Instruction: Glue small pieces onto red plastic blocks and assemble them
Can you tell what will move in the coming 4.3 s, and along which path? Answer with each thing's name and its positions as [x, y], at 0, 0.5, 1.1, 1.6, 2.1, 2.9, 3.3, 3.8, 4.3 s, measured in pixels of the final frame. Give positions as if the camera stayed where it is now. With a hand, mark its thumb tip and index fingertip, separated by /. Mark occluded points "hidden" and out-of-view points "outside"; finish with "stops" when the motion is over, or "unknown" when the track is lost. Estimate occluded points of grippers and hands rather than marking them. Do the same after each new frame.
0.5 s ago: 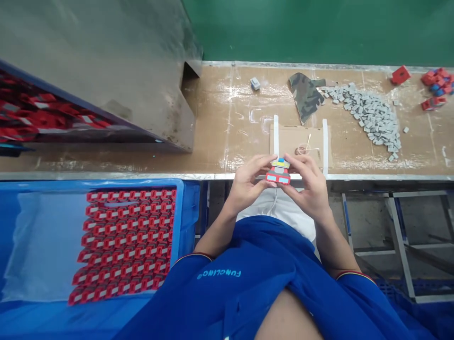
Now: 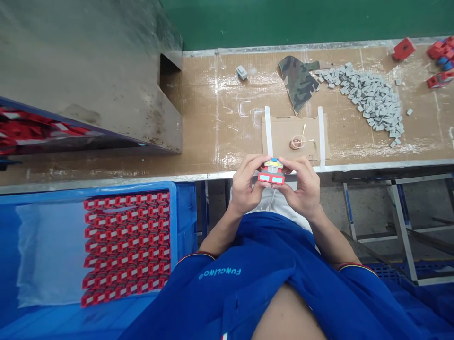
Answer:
red plastic block with windows: [271, 176] [263, 178] [261, 178] [253, 185] [255, 185] [257, 188] [259, 192] [253, 183] [253, 184]
gray, yellow and blue toy piece: [273, 163] [270, 166] [267, 167] [259, 175] [259, 174] [260, 175] [263, 179] [256, 171] [256, 172]
left hand: [271, 183]/[272, 158] [254, 180]/[266, 161] [258, 175]/[274, 168] [247, 183]/[261, 163] [251, 187]/[253, 159] [250, 190]/[257, 164] [252, 192]/[258, 170] [249, 186]/[252, 163] [244, 187]/[252, 165]
right hand: [274, 183]/[276, 159] [255, 191]/[266, 154] [246, 185]/[255, 156] [237, 196]/[240, 166] [246, 196]/[248, 165] [250, 202]/[253, 165] [251, 206]/[255, 171] [247, 194]/[247, 163] [248, 196]/[248, 164]

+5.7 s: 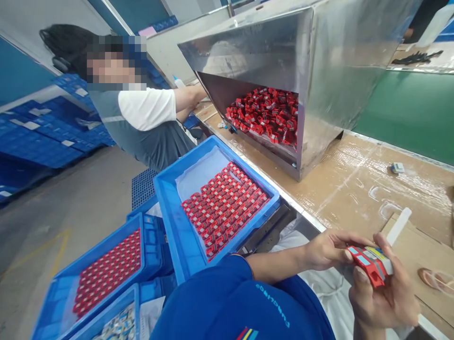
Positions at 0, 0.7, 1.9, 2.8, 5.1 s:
red plastic block with windows: [367, 265] [317, 232] [315, 225] [313, 234] outside
gray, yellow and blue toy piece: [378, 257] [355, 237] [349, 231] [350, 233] hidden
left hand: [353, 264]/[366, 245] [340, 234]/[345, 229] [336, 226]/[348, 233] [331, 232]/[351, 234] unknown
right hand: [353, 263]/[391, 250] [340, 244]/[365, 225] [337, 238]/[352, 222] [369, 271]/[403, 239] outside/[452, 336]

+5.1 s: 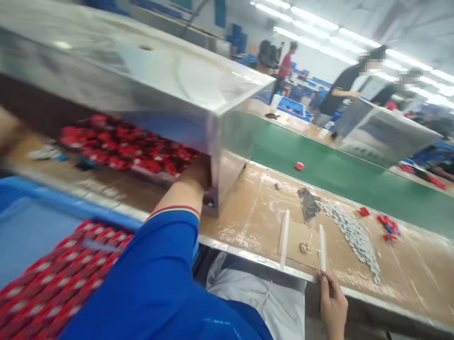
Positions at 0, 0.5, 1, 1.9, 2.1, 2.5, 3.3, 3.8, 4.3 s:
red plastic block with windows: hidden hidden [178, 194] [288, 241] [292, 244] [300, 262] [299, 256] stops
right hand: [322, 277]/[319, 274] [321, 268]/[314, 265] [323, 268]/[318, 263] [326, 270]/[321, 267] [328, 273]/[323, 268] [298, 273]/[304, 259] [309, 270]/[312, 260] [317, 246]/[316, 245] [317, 243]/[319, 246]

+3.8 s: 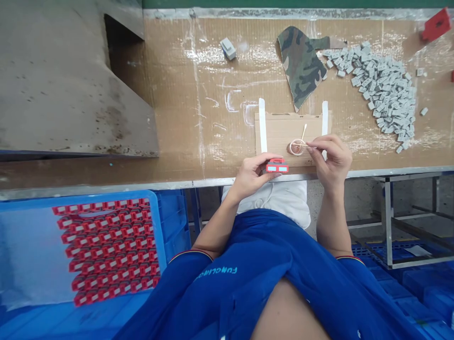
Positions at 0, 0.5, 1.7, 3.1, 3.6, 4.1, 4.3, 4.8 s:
red plastic block with windows: [277, 166] [277, 167] [282, 169] [273, 169] [265, 170] [256, 173] [245, 174] [249, 185]
cotton swab: [305, 144] [306, 143] [294, 165] [304, 150] stops
right hand: [307, 146]/[305, 146] [307, 144]/[309, 147] [292, 168]/[295, 170] [334, 77]/[338, 83] unknown

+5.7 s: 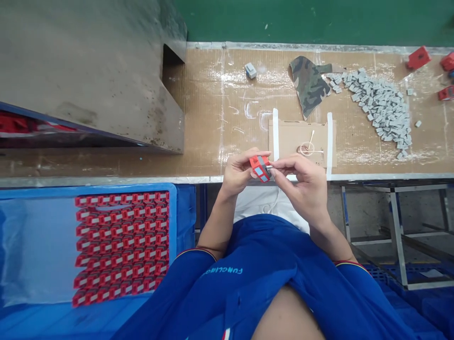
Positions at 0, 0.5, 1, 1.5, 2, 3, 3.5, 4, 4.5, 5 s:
left hand: [258, 177]/[268, 156] [260, 173]/[269, 156] [260, 168]/[265, 153] [256, 175]/[259, 162] [271, 182]/[272, 157] [267, 181]/[270, 161] [262, 180]/[264, 159] [261, 183]/[265, 160] [268, 182]/[271, 162] [268, 181]/[272, 164]
right hand: [272, 170]/[270, 171] [274, 167]/[272, 175] [271, 165]/[268, 173] [264, 176]/[263, 176] [271, 174]/[274, 179] [269, 174]/[272, 182] [265, 172]/[266, 181] [266, 178]/[266, 186] [271, 177]/[271, 186] [269, 176]/[273, 185]

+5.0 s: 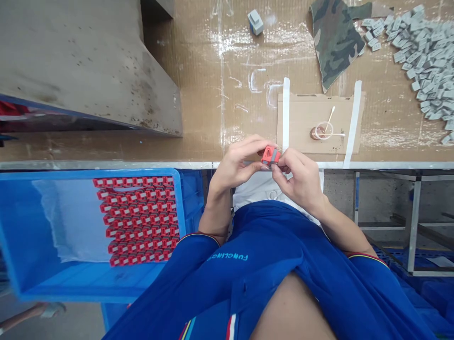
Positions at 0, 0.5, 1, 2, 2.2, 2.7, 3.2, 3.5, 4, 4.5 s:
red plastic block with windows: [270, 156] [271, 155] [296, 149] [300, 153] stops
cotton swab: [333, 134] [333, 134] [333, 134] [342, 128] [347, 132] [326, 149] [324, 146] [327, 148] [322, 148] [334, 126]
left hand: [275, 170]/[280, 150] [275, 171]/[279, 148] [300, 164]/[305, 143] [304, 165]/[306, 147] stops
right hand: [276, 164]/[280, 175] [278, 164]/[282, 174] [330, 153]/[333, 154] [353, 123]/[353, 131] [357, 128]/[358, 138] [325, 152]/[330, 152] [321, 150]/[327, 150] [327, 151]/[328, 152] [322, 150]/[323, 152] [334, 128]/[336, 118]

